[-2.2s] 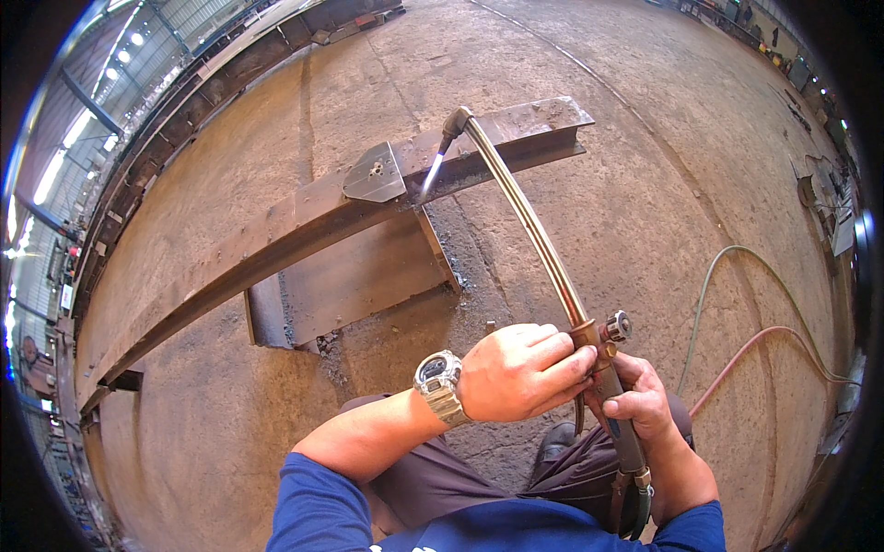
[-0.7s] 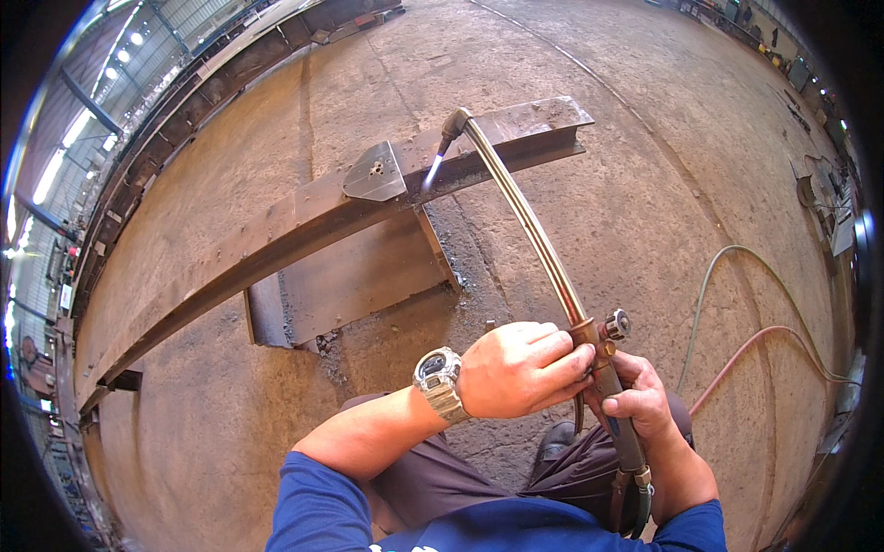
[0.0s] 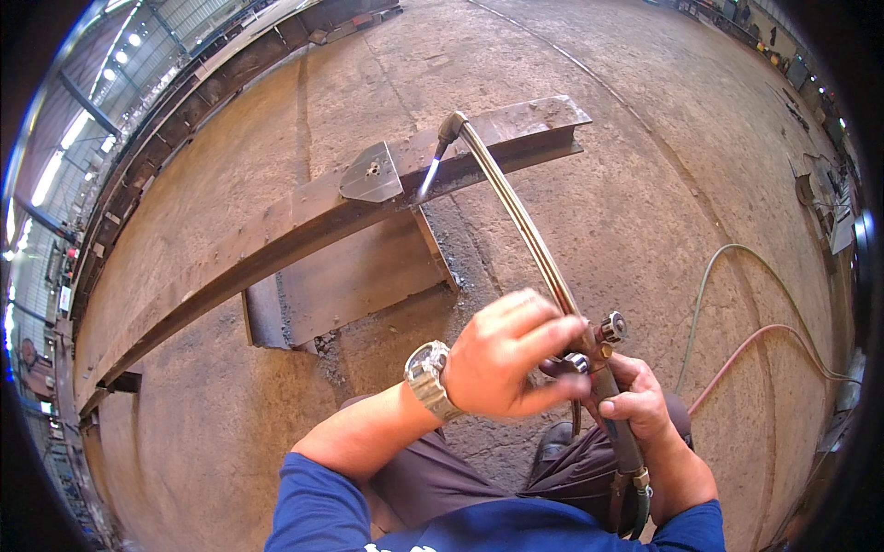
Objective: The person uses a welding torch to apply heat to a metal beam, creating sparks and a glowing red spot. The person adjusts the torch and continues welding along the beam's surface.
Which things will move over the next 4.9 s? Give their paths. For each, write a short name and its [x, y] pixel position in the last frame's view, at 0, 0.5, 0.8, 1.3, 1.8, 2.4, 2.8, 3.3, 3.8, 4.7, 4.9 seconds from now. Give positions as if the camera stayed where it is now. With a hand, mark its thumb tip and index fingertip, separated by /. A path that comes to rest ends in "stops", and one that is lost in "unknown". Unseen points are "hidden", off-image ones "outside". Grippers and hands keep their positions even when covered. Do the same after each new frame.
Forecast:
oxy-fuel cutting torch: [572, 313] [574, 306] [573, 307] [573, 308] [538, 318] [521, 316] stops
left hand: [580, 365]/[587, 326] [616, 348]/[625, 310] [617, 345]/[626, 311] [617, 348]/[623, 312] [482, 254]/[499, 264] stops
right hand: [609, 409]/[572, 350] [608, 404]/[575, 351] [609, 405]/[574, 354] [607, 407]/[574, 356] [575, 411]/[547, 345] [561, 407]/[536, 351] stops

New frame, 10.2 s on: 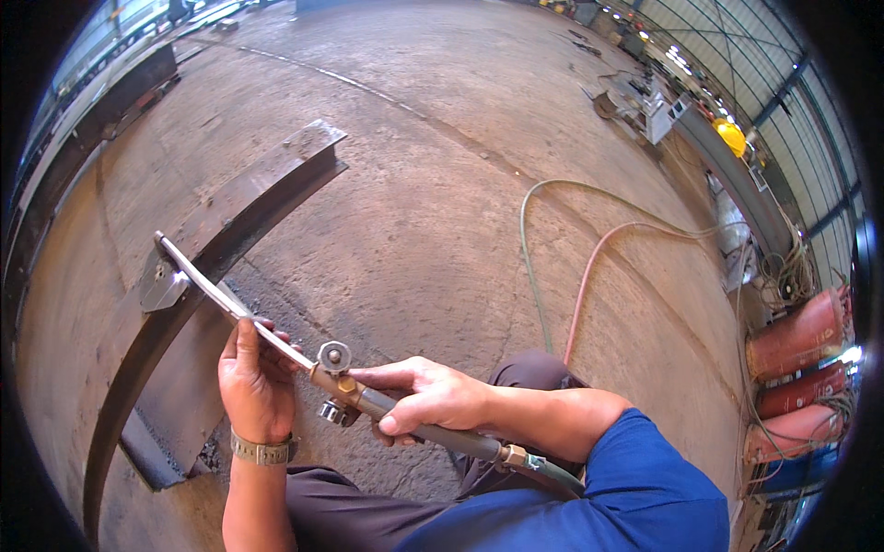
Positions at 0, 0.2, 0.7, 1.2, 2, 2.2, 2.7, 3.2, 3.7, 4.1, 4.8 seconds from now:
oxy-fuel cutting torch: [300, 360] [297, 357] [303, 360] [305, 362] [316, 364] stops
left hand: [239, 318]/[263, 322] [236, 317]/[261, 322] [243, 319]/[266, 324] [247, 323]/[269, 327] [253, 322]/[278, 325] [251, 323]/[277, 325] [257, 321]/[277, 321] stops

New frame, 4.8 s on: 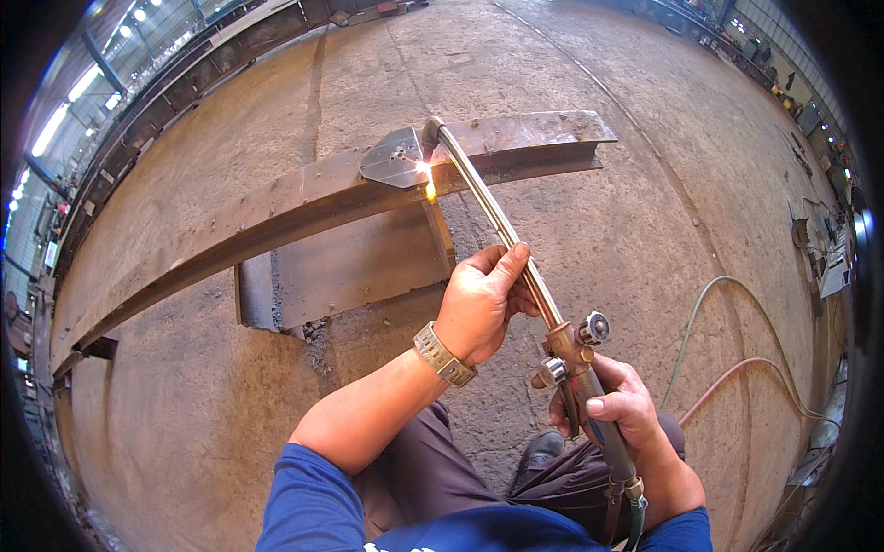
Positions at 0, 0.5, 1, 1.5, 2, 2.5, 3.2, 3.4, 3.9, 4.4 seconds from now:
right hand: [593, 404]/[555, 353] [596, 403]/[557, 354] [594, 403]/[558, 358] [592, 404]/[556, 361] [599, 408]/[558, 356] [604, 451]/[564, 383] [614, 446]/[567, 377] [622, 442]/[568, 375] stops

